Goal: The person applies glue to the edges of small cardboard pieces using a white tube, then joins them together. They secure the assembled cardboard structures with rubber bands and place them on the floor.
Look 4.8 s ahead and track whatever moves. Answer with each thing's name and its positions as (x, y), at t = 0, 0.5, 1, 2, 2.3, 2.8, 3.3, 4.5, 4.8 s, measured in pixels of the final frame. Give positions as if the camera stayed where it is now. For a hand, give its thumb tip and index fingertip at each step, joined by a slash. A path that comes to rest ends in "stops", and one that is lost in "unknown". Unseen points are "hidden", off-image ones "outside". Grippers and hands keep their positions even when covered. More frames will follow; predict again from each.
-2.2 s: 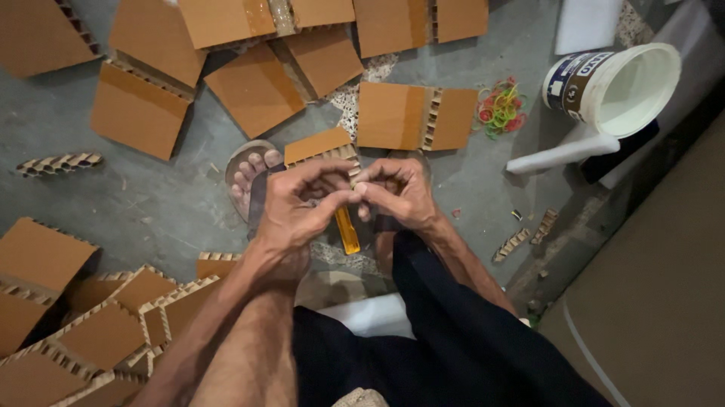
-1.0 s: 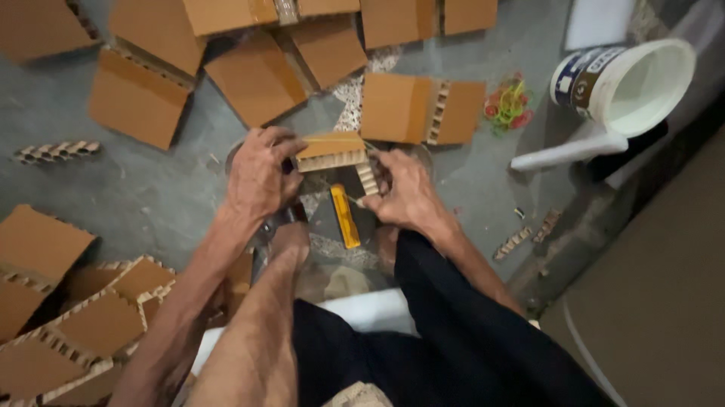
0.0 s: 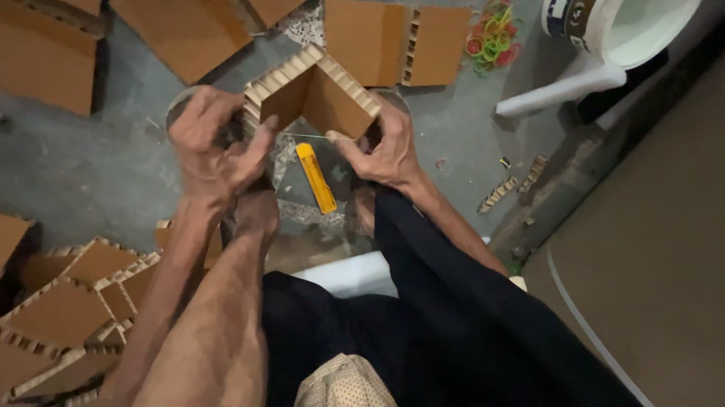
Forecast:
folded honeycomb cardboard piece: (314, 96) (300, 85) (305, 75) hidden hidden hidden hidden hidden hidden
folded honeycomb cardboard piece: outside outside outside outside outside outside (261, 25) (305, 85) (303, 83)
yellow-green rubber band: (304, 136) (297, 113) (305, 105) hidden hidden hidden hidden hidden hidden
left hand: (274, 121)/(249, 98) (267, 102)/(246, 85) (276, 103)/(254, 83) outside outside outside (212, 55)/(217, 20) (309, 112)/(263, 75) (308, 110)/(261, 72)
right hand: (332, 136)/(346, 102) (320, 125)/(326, 114) (323, 107)/(327, 116) outside (359, 117)/(351, 98) (344, 94)/(341, 96) (316, 82)/(315, 56) (389, 84)/(397, 43) (480, 47)/(482, 29)

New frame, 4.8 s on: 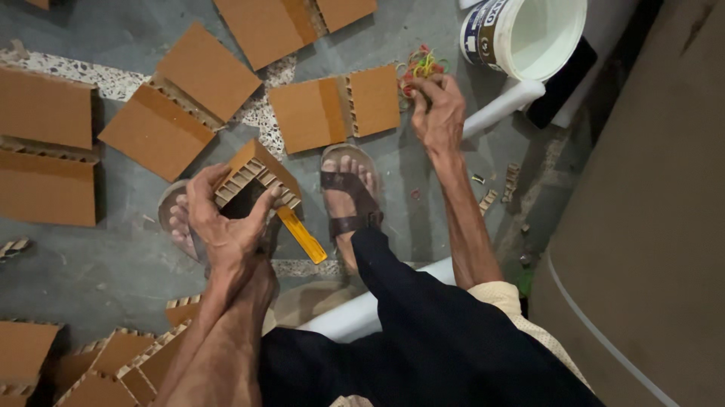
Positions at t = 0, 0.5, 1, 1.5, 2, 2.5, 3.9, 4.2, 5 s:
folded honeycomb cardboard piece: (257, 176) (255, 175) (243, 178) (239, 176) (239, 176) (243, 179) hidden hidden hidden
folded honeycomb cardboard piece: (181, 103) (181, 103) (181, 103) (181, 103) (181, 103) (181, 103) (181, 103) (181, 103) (200, 123)
yellow rubber band: hidden (425, 90) (283, 187) (273, 203) (256, 194) (259, 202) hidden hidden hidden
left hand: (274, 190)/(226, 169) (276, 191)/(227, 171) (274, 195)/(195, 164) (263, 216)/(255, 201) (206, 223)/(207, 161) (230, 193)/(217, 182) (234, 223)/(233, 251) (232, 232)/(247, 256) (250, 226)/(245, 224)
right hand: (418, 94)/(415, 79) (423, 96)/(425, 84) (298, 179)/(303, 161) (288, 197)/(287, 186) (314, 215)/(282, 148) (294, 217)/(290, 168) (404, 18)/(370, 23) (275, 73)/(230, 33) (230, 154)/(216, 110)

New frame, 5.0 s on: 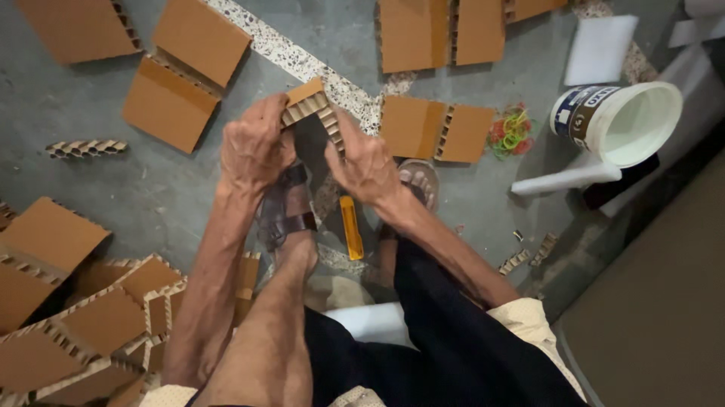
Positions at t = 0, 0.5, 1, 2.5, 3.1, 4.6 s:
folded honeycomb cardboard piece: (314, 111) (314, 113) (322, 118) (300, 119) (300, 119) (341, 152)
yellow rubber band: hidden hidden (453, 125) (337, 148) (311, 170) (342, 155)
left hand: (302, 213)/(296, 210) (321, 136)/(281, 87) (326, 137)/(270, 89) (308, 137)/(259, 83) (248, 150)/(265, 106) (317, 158)/(302, 135)
right hand: (332, 145)/(338, 105) (335, 114)/(322, 90) (452, 131)/(458, 114) (350, 144)/(343, 140) (359, 165)/(347, 135) (360, 151)/(362, 156)

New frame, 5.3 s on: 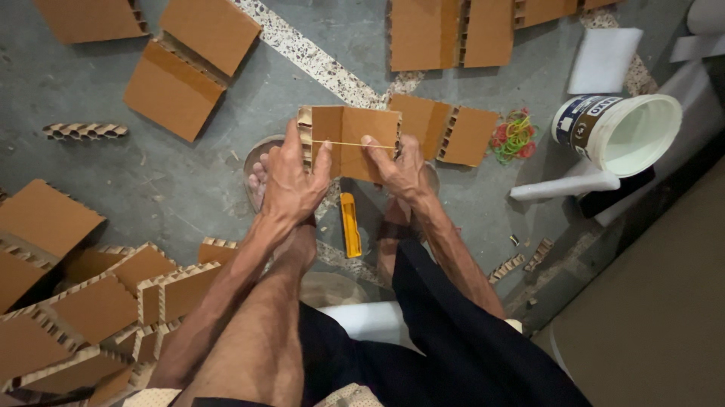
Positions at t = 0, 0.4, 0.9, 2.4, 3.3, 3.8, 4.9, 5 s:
folded honeycomb cardboard piece: (193, 63) (193, 63) (189, 60) (320, 108) (323, 121) (321, 123) (319, 118) (309, 111)
yellow-green rubber band: hidden hidden hidden hidden hidden (528, 144) (360, 158) (345, 161)
left hand: (326, 144)/(310, 118) (306, 153)/(268, 107) (195, 114)/(118, 72) (331, 129)/(311, 94) (325, 137)/(301, 101) (328, 136)/(304, 103) (331, 144)/(312, 103) (342, 165)/(327, 124)
right hand: (367, 141)/(368, 145) (373, 141)/(378, 130) (522, 33)/(526, 7) (345, 120)/(331, 99) (532, 146)/(536, 138) (530, 149)/(534, 142) (375, 160)/(370, 150) (360, 161)/(354, 154)

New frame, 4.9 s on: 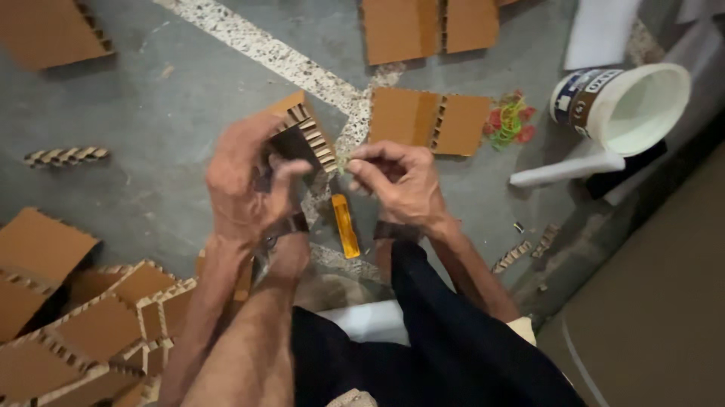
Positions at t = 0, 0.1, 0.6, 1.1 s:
yellow-green rubber band: (342, 165) (326, 171) (291, 169) (286, 147)
left hand: (308, 157)/(282, 117) (321, 177)/(300, 138) (216, 162)/(227, 106) (233, 157)/(235, 84)
right hand: (359, 166)/(352, 156) (342, 169)/(336, 162) (350, 165)/(332, 114) (337, 164)/(324, 133)

